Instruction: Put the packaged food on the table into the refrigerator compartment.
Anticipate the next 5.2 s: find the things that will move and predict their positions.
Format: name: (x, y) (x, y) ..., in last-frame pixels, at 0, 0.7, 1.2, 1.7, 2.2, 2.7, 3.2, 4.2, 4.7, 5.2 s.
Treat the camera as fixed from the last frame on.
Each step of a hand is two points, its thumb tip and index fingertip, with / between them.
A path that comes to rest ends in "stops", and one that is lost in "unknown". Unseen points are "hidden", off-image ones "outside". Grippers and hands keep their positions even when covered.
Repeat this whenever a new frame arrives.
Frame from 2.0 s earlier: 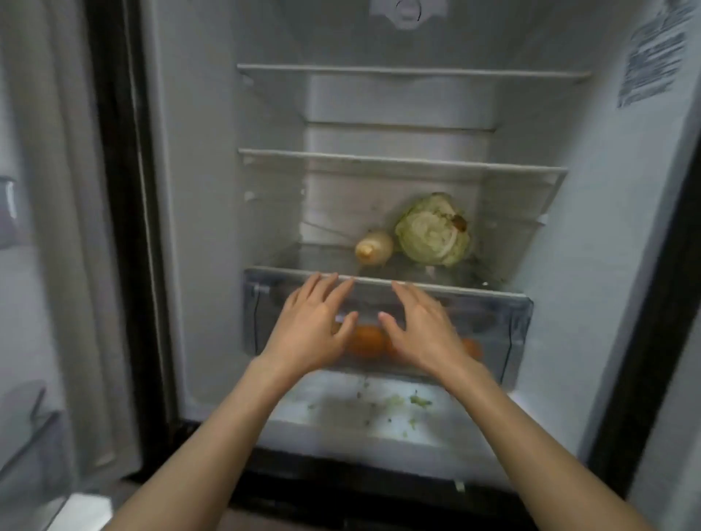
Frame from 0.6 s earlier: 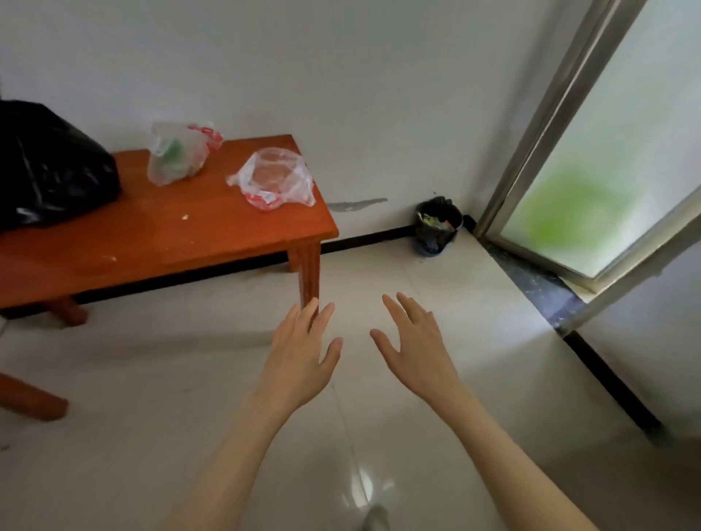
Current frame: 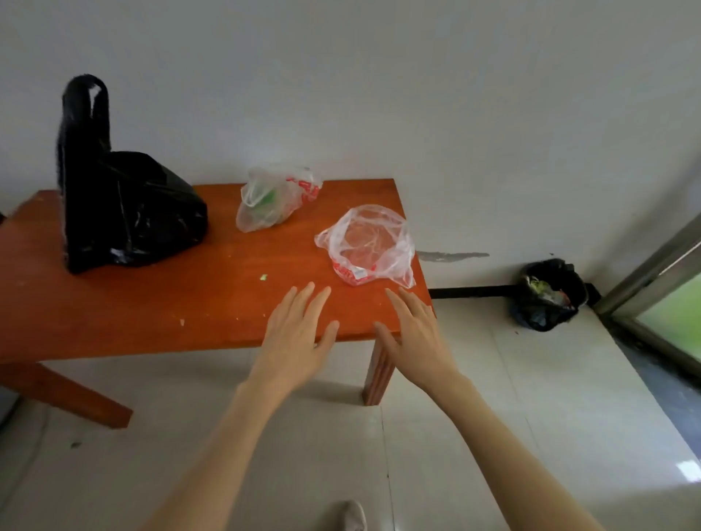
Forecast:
green and white food packet: (264, 200) (264, 200) (264, 200) (264, 200) (271, 206) (264, 188) (261, 159) (419, 211) outside hidden
larger clear plastic bag with red print: (276, 197) (276, 197) (286, 203) (289, 218) (285, 220) (269, 204) (286, 191) (267, 164) hidden hidden
left hand: (337, 316)/(324, 280) (278, 175)/(276, 159) (267, 201)/(267, 211) (281, 223)/(259, 214) (272, 239)/(259, 221) (260, 204)/(254, 193) (250, 140)/(244, 137) (364, 179)/(382, 155) (524, 388)/(582, 366) unknown
right hand: (374, 318)/(388, 284) (314, 171)/(318, 162) (289, 215)/(292, 200) (296, 232)/(304, 213) (288, 214)/(292, 219) (276, 180)/(274, 180) (280, 177)/(287, 167) (420, 217)/(425, 219) outside unknown

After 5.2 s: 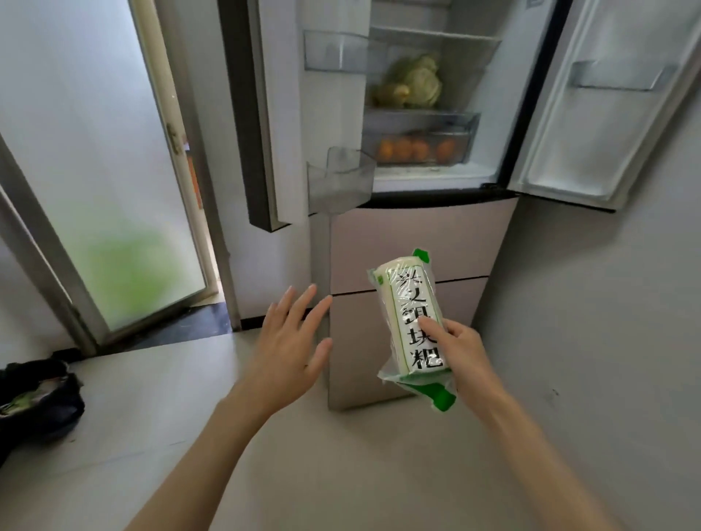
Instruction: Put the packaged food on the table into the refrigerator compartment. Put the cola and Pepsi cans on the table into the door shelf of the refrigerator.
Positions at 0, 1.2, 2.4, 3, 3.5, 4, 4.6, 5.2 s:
green and white food packet: (414, 322) (430, 123) (355, 109) (354, 108) (354, 108) (354, 108) hidden hidden
left hand: (328, 339)/(327, 299) (401, 141)/(392, 123) (369, 122)/(357, 119) (368, 128)/(359, 108) (398, 161)/(384, 146) (402, 243)/(373, 236) (358, 469)/(308, 492) unknown
right hand: (418, 320)/(411, 324) (434, 123)/(429, 124) (363, 102)/(358, 105) (368, 109)/(364, 101) (401, 151)/(396, 132) (398, 235)/(381, 217) (355, 430)/(308, 421) outside

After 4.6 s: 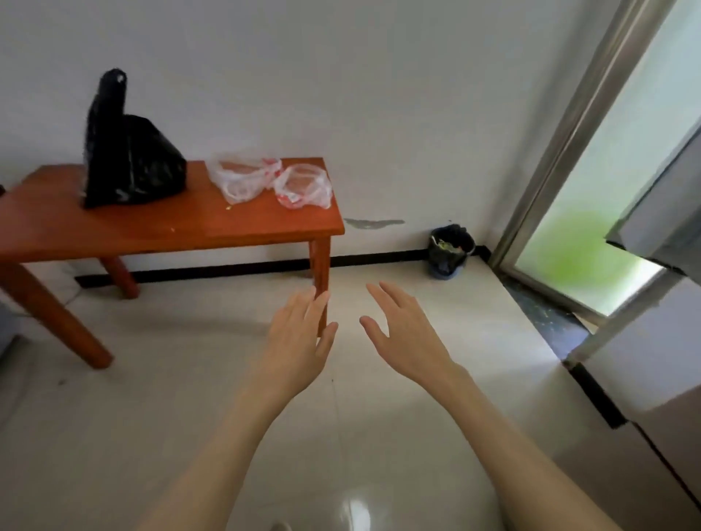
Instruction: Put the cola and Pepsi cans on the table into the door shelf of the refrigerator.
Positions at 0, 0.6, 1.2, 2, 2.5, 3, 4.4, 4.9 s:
black plastic shopping bag: (131, 157) (131, 157) (131, 157) (141, 153) (154, 146) (166, 144) (176, 181) (170, 172)
left hand: (336, 317)/(326, 283) (194, 238)/(192, 220) (152, 163)/(148, 153) (132, 118)/(137, 117) (148, 109)/(146, 116) (147, 104)/(151, 102) (134, 154)/(140, 152) (118, 123)/(137, 135)
right hand: (361, 311)/(368, 277) (216, 225)/(228, 206) (176, 158)/(186, 147) (168, 106)/(162, 119) (182, 92)/(168, 91) (197, 99)/(196, 91) (197, 167)/(196, 165) (193, 147)/(197, 157)

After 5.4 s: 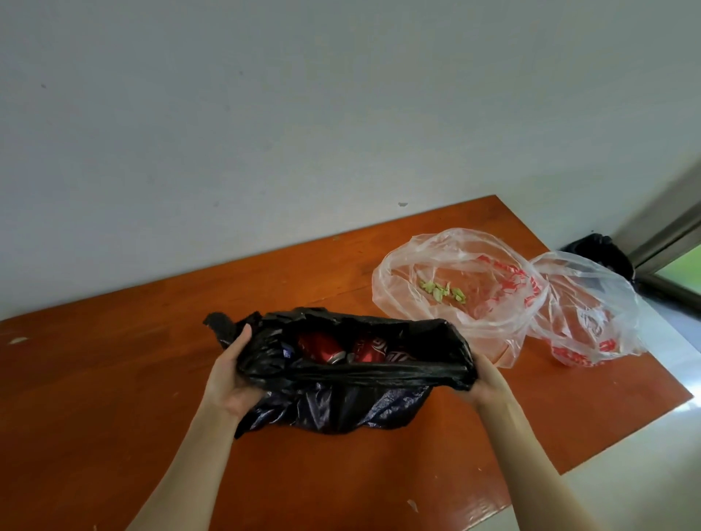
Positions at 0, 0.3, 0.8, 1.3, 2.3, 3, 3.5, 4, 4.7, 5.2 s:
black plastic shopping bag: (345, 372) (340, 377) (346, 378) (335, 367) (327, 375) (320, 400) (320, 401) (335, 358) (335, 366) (335, 366)
red cola can: (399, 357) (399, 357) (399, 357) (399, 357) (399, 357) (399, 357) (399, 357) (399, 357) (406, 369) (415, 378)
left hand: (260, 327)/(286, 329) (279, 340)/(264, 346) (340, 346)/(352, 316) (314, 281)/(314, 290) (326, 407)/(313, 407) (299, 495)/(307, 482) (325, 376)/(331, 367) (343, 329)/(343, 286) (386, 351)/(353, 330) (388, 356)/(358, 334)
right hand: (430, 342)/(431, 347) (438, 342)/(438, 366) (457, 326)/(466, 350) (445, 375)/(433, 366) (400, 394)/(443, 412) (441, 394)/(438, 398) (401, 358)/(398, 347) (403, 395)/(410, 327) (386, 373)/(404, 381) (390, 380)/(399, 383)

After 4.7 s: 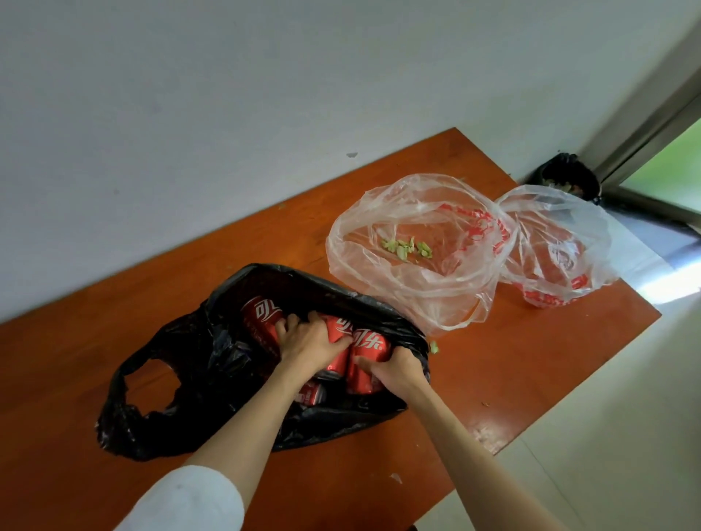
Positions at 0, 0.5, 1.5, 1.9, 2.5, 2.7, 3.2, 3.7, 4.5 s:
red cola can: (335, 345) (332, 349) (392, 404) outside hidden hidden hidden hidden hidden
red cola can: (368, 360) (372, 367) (512, 473) outside hidden hidden hidden hidden hidden
left hand: (351, 331)/(313, 313) (353, 337)/(319, 317) (423, 440)/(398, 370) outside unknown
right hand: (354, 356)/(375, 358) (358, 364)/(369, 363) (535, 502)/(472, 409) outside unknown

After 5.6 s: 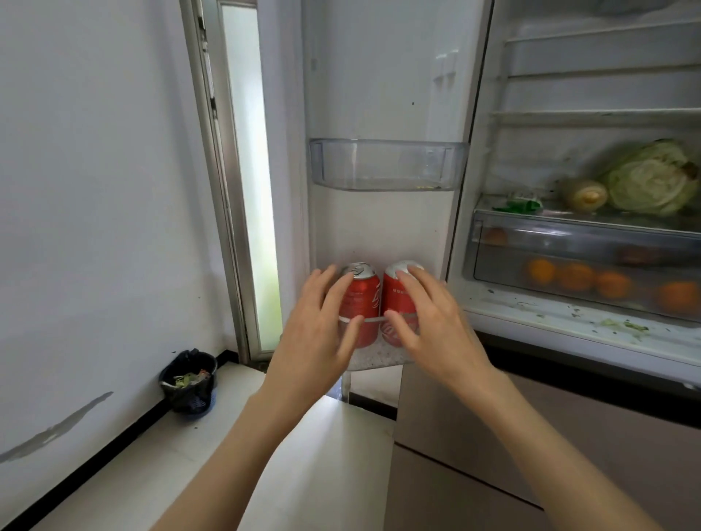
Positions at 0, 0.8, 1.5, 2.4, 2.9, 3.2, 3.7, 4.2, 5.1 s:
left hand: (361, 314)/(350, 270) outside unknown
right hand: (385, 311)/(396, 265) outside outside outside outside outside outside unknown

